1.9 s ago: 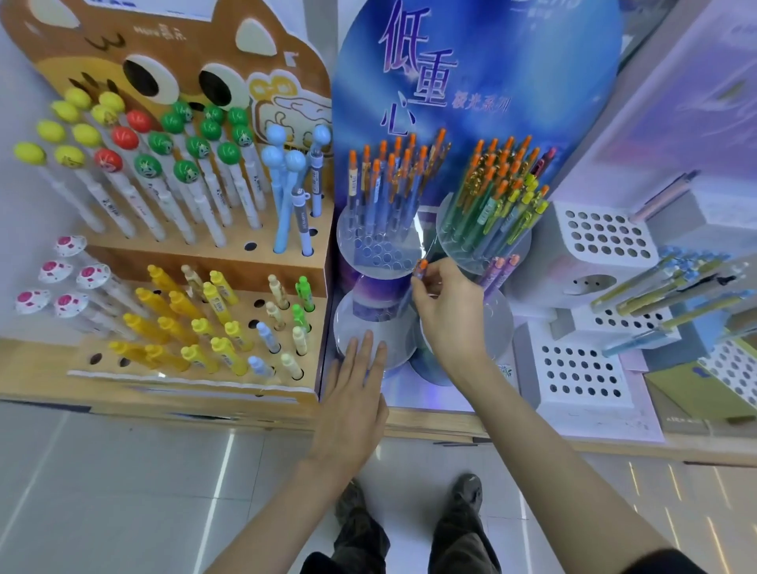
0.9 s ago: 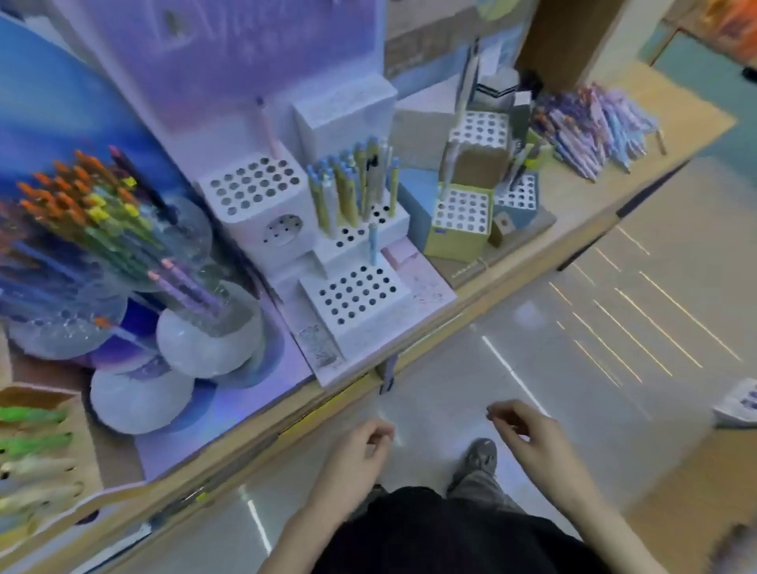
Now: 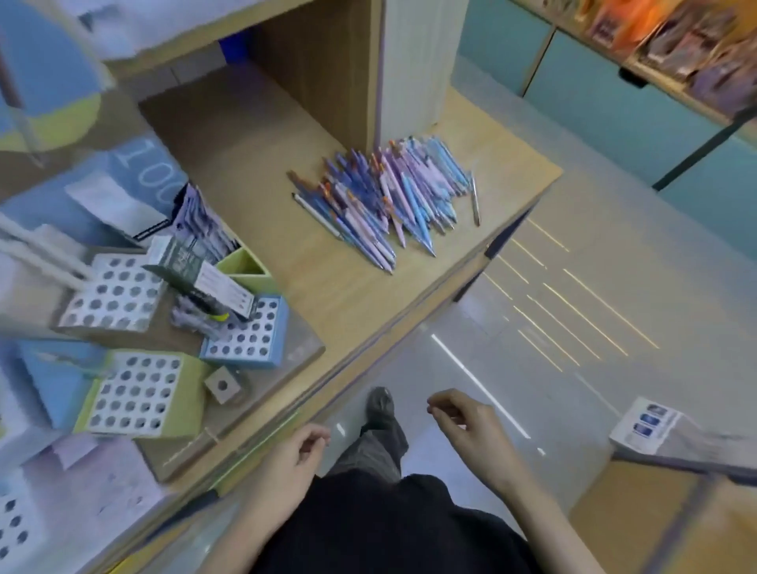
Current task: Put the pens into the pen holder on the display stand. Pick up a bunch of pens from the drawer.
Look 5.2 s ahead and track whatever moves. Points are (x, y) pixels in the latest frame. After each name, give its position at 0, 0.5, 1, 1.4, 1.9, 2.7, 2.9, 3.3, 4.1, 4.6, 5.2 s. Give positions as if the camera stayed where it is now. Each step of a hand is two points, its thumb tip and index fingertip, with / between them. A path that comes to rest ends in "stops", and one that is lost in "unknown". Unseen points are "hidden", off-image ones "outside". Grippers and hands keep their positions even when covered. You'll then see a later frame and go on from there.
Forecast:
bunch of blue, pink and white pens: (337, 221) (337, 221) (337, 221) (349, 236) (337, 250) (297, 229) (304, 205) (335, 194) (349, 187) (373, 175) (384, 163)
bunch of clear pens: (466, 187) (466, 187) (473, 190) (453, 150) (450, 150) (447, 148) (442, 145) (419, 147) (434, 145) (453, 130) (420, 112)
white pen: hidden hidden hidden hidden hidden hidden hidden hidden (335, 170) (359, 161) (362, 136)
left hand: (321, 439)/(335, 439) (388, 243)/(396, 234) (385, 249)/(359, 255) (369, 254)/(357, 255) (349, 266)/(340, 276) (321, 233)/(316, 247) (325, 197)/(324, 223) (349, 191)/(348, 201) (366, 171)/(358, 186) (394, 176)/(393, 181) (409, 143)/(399, 152)
right hand: (434, 408)/(424, 408) (475, 240)/(470, 237) (475, 199)/(484, 203) (462, 160)/(465, 164) (456, 157)/(457, 157) (446, 149)/(449, 150) (432, 143)/(445, 146) (407, 160)/(428, 148) (426, 140)/(438, 153) (432, 128)/(441, 136) (393, 75)/(396, 119)

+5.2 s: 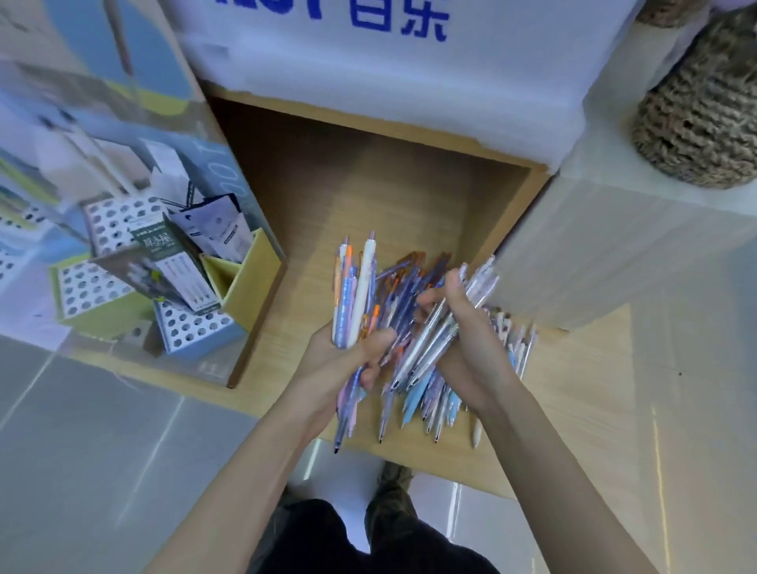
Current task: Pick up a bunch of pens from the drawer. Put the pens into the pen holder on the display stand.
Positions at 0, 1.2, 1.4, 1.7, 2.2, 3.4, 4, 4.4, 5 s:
bunch of blue, pink and white pens: (352, 331) outside outside outside outside outside outside outside outside
bunch of clear pens: (446, 325) outside outside (49, 215) (35, 227) (3, 246) (52, 240) (32, 231) (28, 230)
white pen: (362, 290) outside outside outside outside outside outside outside outside
left hand: (401, 339)/(381, 337) outside outside outside outside outside outside outside outside
right hand: (447, 271)/(415, 308) outside outside (20, 207)/(45, 231) (44, 226)/(8, 229) (25, 211)/outside (35, 223)/(59, 255) (34, 228)/(12, 247) (30, 216)/(15, 214)

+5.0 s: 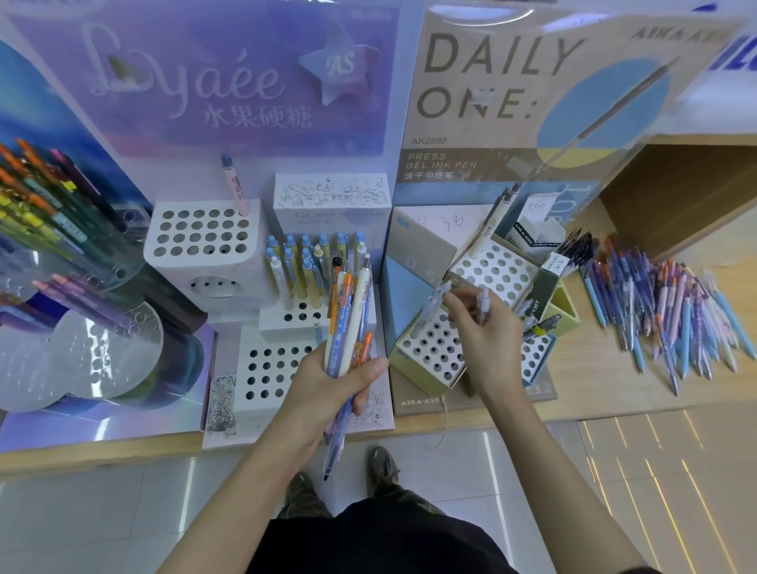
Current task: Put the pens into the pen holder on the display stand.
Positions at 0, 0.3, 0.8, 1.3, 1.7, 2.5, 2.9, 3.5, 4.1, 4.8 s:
bunch of blue, pink and white pens: (344, 352) (346, 357) (340, 363) (328, 362) (325, 359) (341, 332) (354, 329) (273, 368) (11, 421) outside
bunch of clear pens: (473, 305) (466, 300) (460, 334) (434, 322) (427, 320) hidden hidden hidden (311, 335) hidden
blue pen with orange top: hidden hidden hidden hidden hidden (362, 389) (368, 390) (339, 347) (109, 335) outside
blue pen with orange top: hidden hidden hidden hidden hidden hidden hidden (290, 335) (34, 373) outside
white pen: (355, 322) (356, 326) (348, 332) (336, 331) (333, 330) (339, 305) (359, 298) (282, 347) (20, 385) outside
left hand: (385, 366)/(371, 357) (388, 370)/(373, 360) (384, 376)/(367, 370) (370, 372)/(354, 368) (368, 373)/(352, 365) (368, 330)/(376, 329) (388, 337)/(387, 325) (310, 378)/(300, 369) (23, 416)/(55, 416) outside
right hand: (448, 294)/(447, 295) (439, 287)/(434, 297) (465, 291)/(457, 303) (463, 312)/(443, 300) (446, 322)/(436, 302) (391, 321)/(387, 317) (382, 310)/(381, 320) (358, 303)/(354, 305) (142, 312)/(124, 314) (5, 324)/outside

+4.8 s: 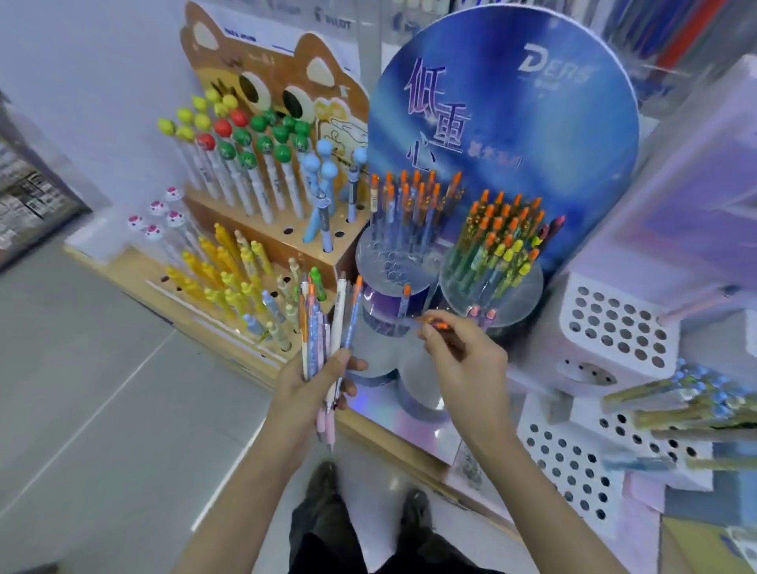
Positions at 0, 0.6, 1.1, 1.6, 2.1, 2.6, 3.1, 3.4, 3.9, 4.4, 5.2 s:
bunch of blue, pink and white pens: (325, 355) (302, 307) (280, 308) (276, 305) (285, 310) (273, 296) (272, 294) (267, 290) (261, 287) (261, 296) (265, 310)
blue pen with orange top: (423, 323) (385, 315) (382, 298) (374, 305) (369, 300) (364, 295) stops
blue pen with orange top: (351, 322) (333, 287) (309, 291) (303, 289) (314, 299) (369, 301) (369, 307) (373, 296) (359, 305) hidden hidden
blue pen with orange top: hidden hidden hidden hidden hidden hidden hidden hidden hidden (284, 260) (334, 259)
blue pen with orange top: hidden hidden hidden hidden hidden hidden hidden hidden hidden (269, 259) (288, 276)
white pen: (337, 331) (321, 294) (293, 305) (290, 298) (304, 304) (294, 290) (295, 288) (290, 284) (284, 282) (285, 295) (293, 317)
pink pen: hidden hidden hidden hidden hidden (268, 317) (264, 316) (260, 313) (254, 310) (254, 321) (250, 335)
left hand: (346, 353)/(347, 339) (312, 309)/(329, 313) (289, 311)/(314, 302) (284, 310)/(310, 299) (301, 312)/(319, 301) (291, 290)/(311, 288) (287, 289)/(306, 300) (280, 287)/(303, 297) (275, 283)/(298, 294) (276, 296)/(302, 308) (286, 314)/(304, 330)
right hand: (428, 327)/(424, 313) (398, 316)/(394, 318) (388, 296)/(386, 309) (388, 294)/(400, 277) (340, 265)/(344, 295) (388, 292)/(382, 306) (375, 295)/(382, 313) (375, 280)/(387, 300) (386, 278)/(383, 281) (327, 251)/(325, 252) (373, 225)/(370, 218)

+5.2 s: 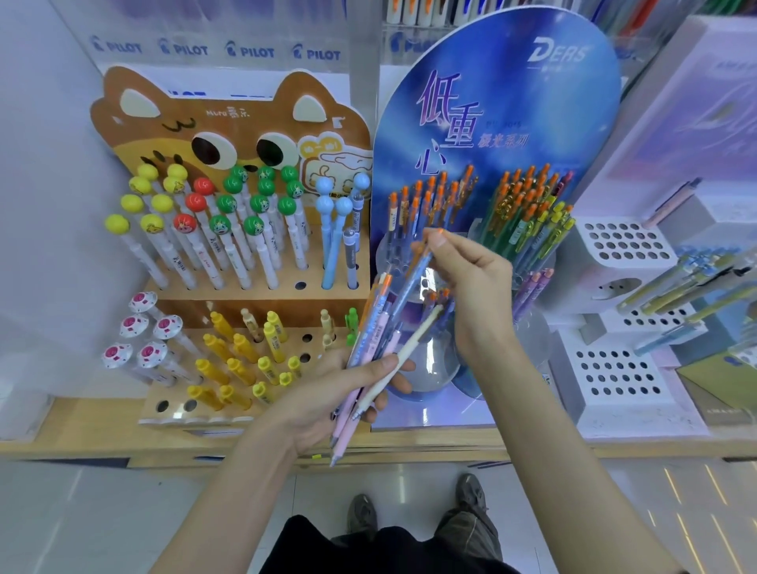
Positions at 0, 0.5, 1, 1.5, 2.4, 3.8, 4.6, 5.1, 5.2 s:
bunch of blue, pink and white pens: (364, 367) (312, 374) (314, 365) (325, 361) (321, 382) (294, 372) (301, 362) (364, 352) (389, 351)
blue pen with orange top: (409, 284) (440, 290) (415, 323) (415, 320) stops
blue pen with orange top: (370, 322) (309, 329) (310, 323) (326, 320) (450, 260) (403, 325) stops
white pen: (399, 359) (340, 361) (343, 354) (360, 350) (352, 366) (319, 354) (328, 346) (393, 338) (420, 337)
pink pen: (364, 400) (314, 402) (316, 397) (328, 391) (325, 406) (301, 396) (309, 383) (371, 376) (395, 371)
left hand: (397, 358)/(412, 366) (341, 361)/(358, 363) (343, 354)/(358, 357) (355, 351)/(371, 354) (350, 368)/(367, 376) (319, 357)/(338, 356) (324, 354)/(344, 345) (391, 346)/(403, 344) (416, 345)/(432, 347)
right hand: (434, 237)/(424, 232) (453, 274)/(453, 262) (419, 313)/(422, 302) (401, 283)/(404, 265) (480, 217)/(478, 241) (398, 310)/(414, 322) (404, 298)/(406, 302) (423, 302)/(432, 343) (454, 299)/(452, 345)

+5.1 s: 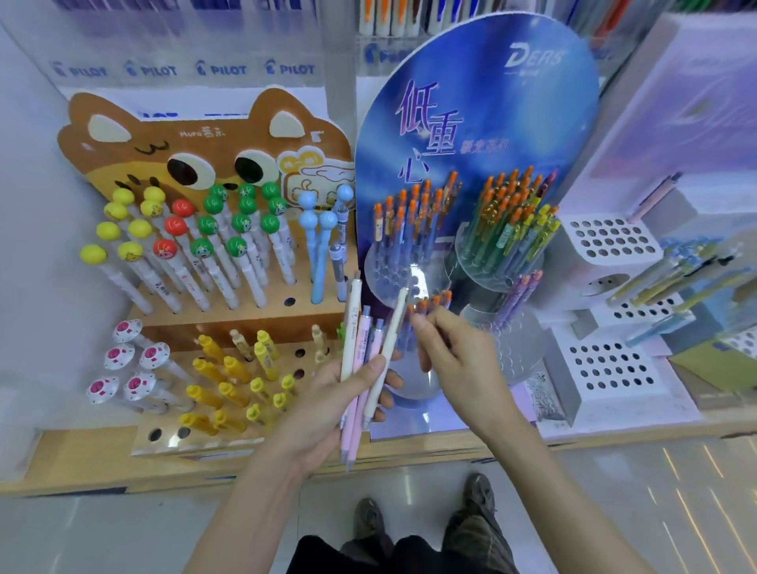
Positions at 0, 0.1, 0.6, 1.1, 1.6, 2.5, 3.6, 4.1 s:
bunch of blue, pink and white pens: (357, 369) (382, 367) (532, 360) (635, 339) (747, 301) outside outside outside
white pen: (386, 353) (417, 350) (611, 337) outside outside outside outside hidden
pink pen: (365, 393) (390, 388) (539, 383) (642, 361) outside outside outside outside
left hand: (383, 362)/(396, 357) (409, 360)/(425, 359) (561, 356)/(565, 358) (674, 336)/(657, 328) outside outside outside outside
right hand: (414, 315)/(425, 355) (443, 310)/(445, 357) (600, 289)/(591, 305) outside outside outside outside outside

